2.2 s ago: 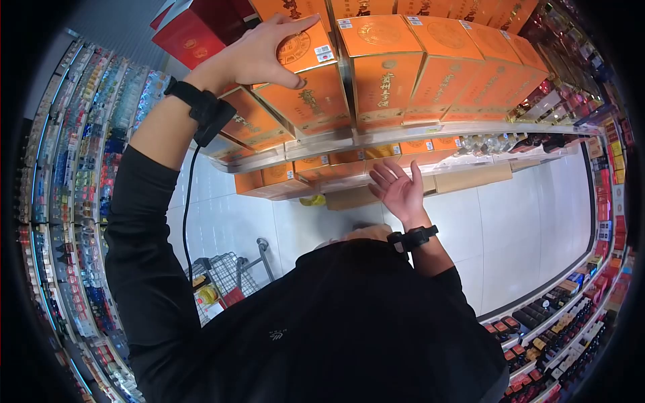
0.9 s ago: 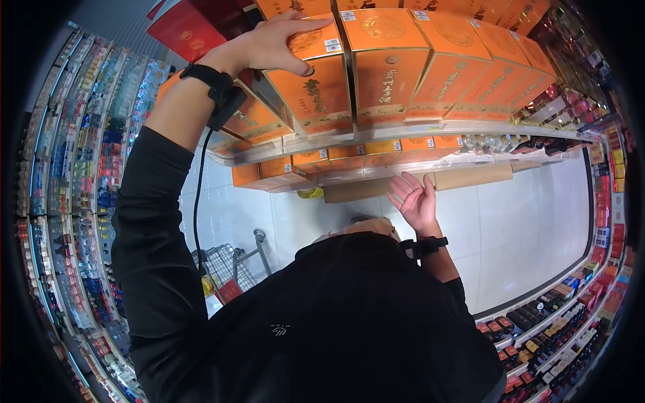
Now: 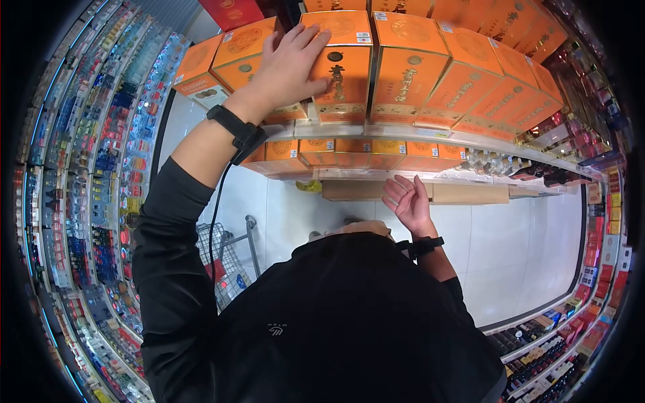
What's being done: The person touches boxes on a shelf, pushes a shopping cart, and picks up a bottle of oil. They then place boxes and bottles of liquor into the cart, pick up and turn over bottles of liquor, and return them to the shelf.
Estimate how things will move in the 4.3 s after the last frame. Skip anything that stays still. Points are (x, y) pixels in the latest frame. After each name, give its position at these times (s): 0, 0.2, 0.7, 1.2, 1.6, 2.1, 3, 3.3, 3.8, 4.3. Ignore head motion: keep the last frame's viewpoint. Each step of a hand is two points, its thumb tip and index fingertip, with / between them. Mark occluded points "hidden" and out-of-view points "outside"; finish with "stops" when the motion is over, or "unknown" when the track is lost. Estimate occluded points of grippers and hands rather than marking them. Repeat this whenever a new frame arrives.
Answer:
metal shopping cart: (222, 264) (222, 264) (222, 264) (222, 264) (222, 264) (222, 264) (213, 307) (214, 307) (220, 304) (220, 304)
left hand: (323, 75)/(328, 31) (318, 76)/(328, 32) (284, 126)/(278, 85) (263, 302)/(242, 304) (286, 341)/(274, 351) (259, 389)/(259, 402) (247, 390)/outside (246, 382)/(258, 393) (237, 339)/(247, 356) (252, 334)/(261, 350)
right hand: (418, 177)/(397, 176) (418, 178)/(397, 177) (399, 164)/(379, 169) (349, 159)/(341, 175) (274, 200)/(278, 211) (247, 248)/(255, 253) (169, 272)/(174, 268) (154, 269)/(156, 258) (159, 263)/(157, 252) (166, 263)/(166, 257)

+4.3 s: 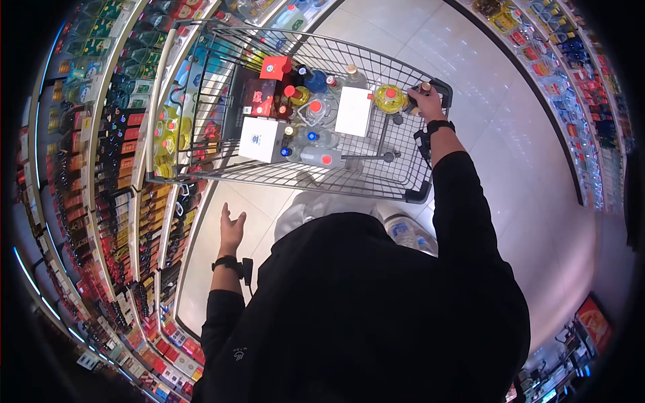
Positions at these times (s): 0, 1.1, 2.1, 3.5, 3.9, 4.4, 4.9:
dark liquor bottle with gold cap: (418, 98) (380, 154) (335, 146) (326, 144) stops
yellow oil bottle with red cap: (389, 99) (389, 99) (389, 99) (392, 117) (390, 137) (339, 126) (288, 151)
left hand: (243, 214)/(223, 204) (256, 219)/(245, 212) (252, 230)/(244, 225) (252, 233)/(246, 230) (252, 208)/(247, 200) (251, 154)/(286, 144) (235, 188)/(275, 168)
right hand: (408, 90)/(418, 87) (369, 165)/(373, 159) (326, 156)/(329, 145) (388, 115)/(400, 118) (390, 143)/(398, 139) (386, 103)/(410, 121) (287, 98)/(303, 107)

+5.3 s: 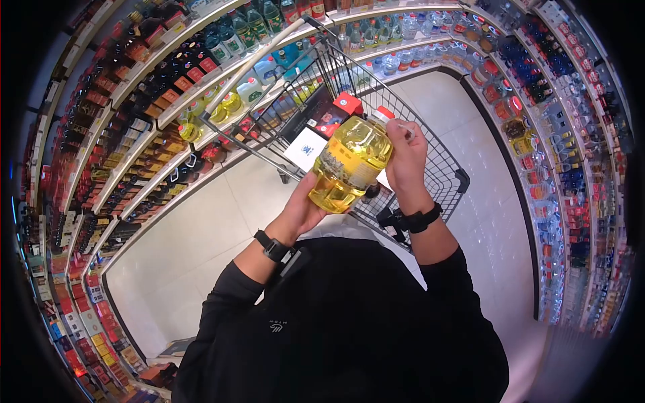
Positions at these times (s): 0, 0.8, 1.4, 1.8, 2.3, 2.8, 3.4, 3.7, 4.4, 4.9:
yellow oil bottle with red cap: (351, 163) (171, 237) (167, 261) (170, 228) (186, 149) (190, 122) (191, 121) (198, 124) stops
left hand: (311, 171)/(337, 164) (170, 248)/(170, 233) (163, 265)/(173, 254) (164, 264)/(174, 260) (188, 279)/(201, 282) (179, 263)/(193, 268) (177, 268)/(189, 269) (175, 269)/(187, 275) (165, 260)/(171, 264) (161, 235)/(164, 237)
right hand: (389, 125)/(393, 129) (174, 205)/(179, 214) (157, 249)/(169, 250) (162, 228)/(170, 225) (186, 152)/(190, 150) (187, 123)/(188, 123) (187, 123)/(189, 118) (194, 129)/(197, 125) (205, 178)/(208, 177) (263, 243)/(269, 243)

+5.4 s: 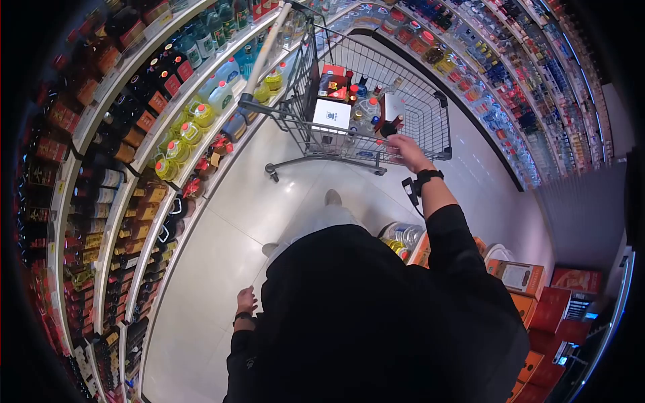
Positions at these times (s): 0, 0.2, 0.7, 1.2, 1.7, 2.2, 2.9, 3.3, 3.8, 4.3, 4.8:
metal shopping cart: (361, 106) (361, 106) (355, 106) (359, 112) (357, 113) (354, 116) (360, 110) (355, 107) (359, 105) (369, 106) (383, 115)
left hand: (252, 286)/(252, 288) (248, 281)/(246, 285) (240, 126)/(227, 133) (255, 68)/(249, 85) (276, 55)/(269, 62) (276, 62)/(276, 45) (274, 57)/(284, 43) (273, 61)/(287, 46) (301, 34)/(309, 31) (345, 33)/(354, 28) (358, 32)/(362, 30)
right hand: (391, 139)/(388, 139) (416, 114)/(413, 115) (412, 140)/(414, 152) (408, 144)/(412, 153) (408, 148)/(408, 153) (381, 137)/(392, 140) (336, 117)/(347, 118) (334, 114)/(343, 120) (329, 121)/(333, 127) (301, 75)/(294, 84) (319, 89)/(311, 99)

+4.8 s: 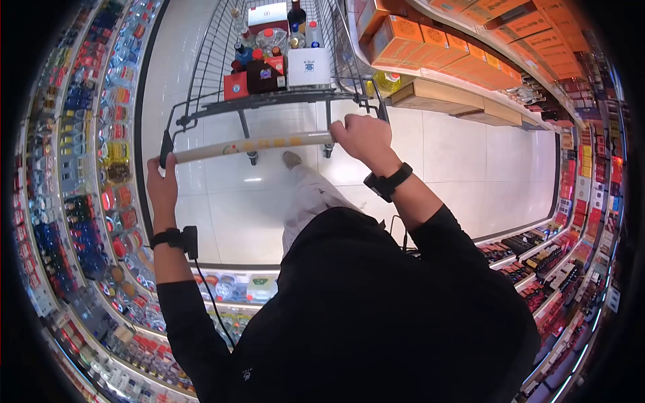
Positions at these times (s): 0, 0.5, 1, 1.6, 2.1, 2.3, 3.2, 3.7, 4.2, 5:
metal shopping cart: (274, 60) (274, 41) (270, 40) (270, 43) (275, 39) (276, 38) (273, 34) stops
white and red liquor box: (268, 17) (268, 17) (268, 17) (268, 17) (268, 17) (268, 17) (268, 17) (268, 17) outside outside
left hand: (170, 155)/(160, 158) (175, 103)/(178, 112) (194, 83)/(190, 58) unknown
right hand: (339, 123)/(352, 131) (341, 99)/(350, 109) (348, 65)/(355, 70) (242, 105)/(270, 94) (248, 102)/(271, 92) (255, 106)/(275, 93) (248, 101)/(276, 91) (226, 91)/(241, 91) (210, 27)/(217, 36) (209, 21)/(212, 32)

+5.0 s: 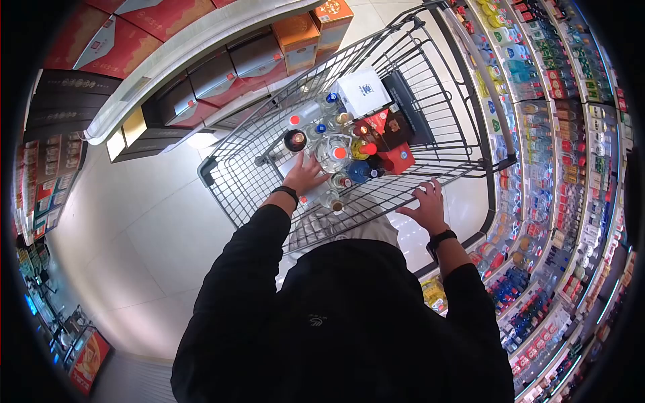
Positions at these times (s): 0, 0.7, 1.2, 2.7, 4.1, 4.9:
white and red liquor box: (307, 181) (305, 184) (306, 184) (302, 182) (294, 174) (283, 189)
left hand: (314, 181)/(328, 173) (296, 190)/(322, 170) (305, 186)/(327, 182) (296, 203)/(318, 169) (299, 195)/(307, 156) (280, 216)/(300, 171)
right hand: (400, 211)/(414, 196) (397, 212)/(414, 198) (396, 213)/(413, 198) (398, 213)/(415, 197) (277, 204)/(294, 197) (317, 183)/(297, 175)

